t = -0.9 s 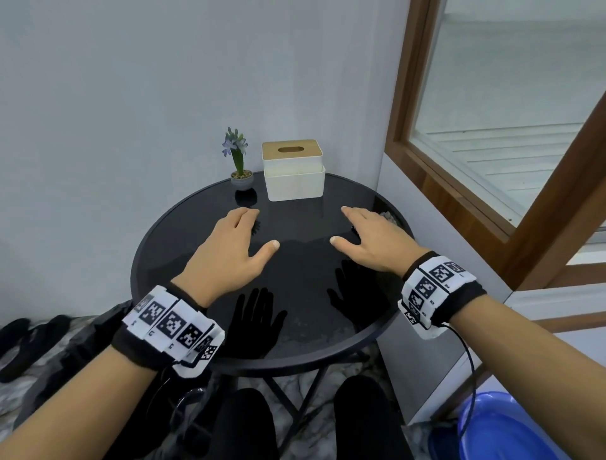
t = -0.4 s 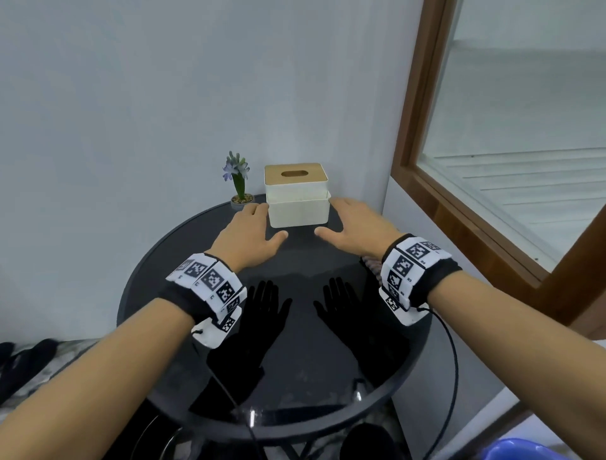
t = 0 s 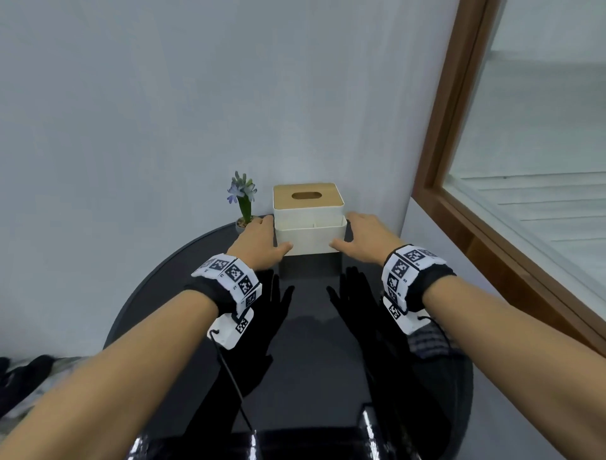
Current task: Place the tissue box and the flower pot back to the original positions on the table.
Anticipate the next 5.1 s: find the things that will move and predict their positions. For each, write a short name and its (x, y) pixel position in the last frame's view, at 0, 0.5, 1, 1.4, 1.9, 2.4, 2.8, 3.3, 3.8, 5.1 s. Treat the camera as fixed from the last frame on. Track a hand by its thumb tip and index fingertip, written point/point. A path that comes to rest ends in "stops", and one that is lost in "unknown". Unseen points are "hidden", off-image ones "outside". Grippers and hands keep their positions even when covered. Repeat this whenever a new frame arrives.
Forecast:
white tissue box with wooden lid: (309, 219) (309, 220) (322, 251) (334, 278) (341, 293) (341, 292) (339, 295) (341, 296) (344, 286) (337, 273)
left hand: (291, 243)/(277, 223) (295, 238)/(285, 229) (301, 272)/(290, 257) (308, 304)/(295, 282) (313, 324)/(299, 293) (313, 324)/(300, 293) (310, 330)/(299, 297) (313, 332)/(301, 303) (320, 323)/(302, 293) (309, 308)/(297, 280)
right hand: (332, 242)/(344, 226) (326, 240)/(342, 234) (341, 277)/(356, 265) (357, 311)/(373, 289) (371, 329)/(382, 307) (367, 338)/(382, 302) (368, 341)/(380, 303) (372, 347)/(383, 307) (378, 322)/(384, 292) (367, 309)/(377, 280)

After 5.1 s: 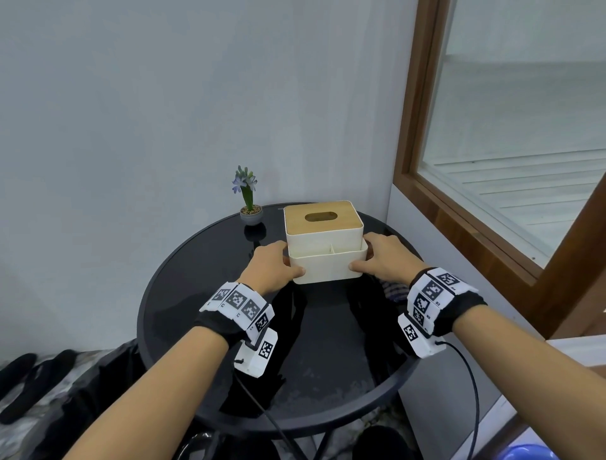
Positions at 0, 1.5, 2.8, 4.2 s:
small gray pot with blue flowers: (250, 206) (250, 206) (252, 220) (260, 236)
left hand: (303, 268)/(292, 249) (261, 223)/(245, 220) (261, 238)/(247, 226) (271, 257)/(257, 243)
right hand: (349, 266)/(357, 245) (277, 227)/(289, 205) (280, 229)/(292, 206) (281, 230)/(293, 206)

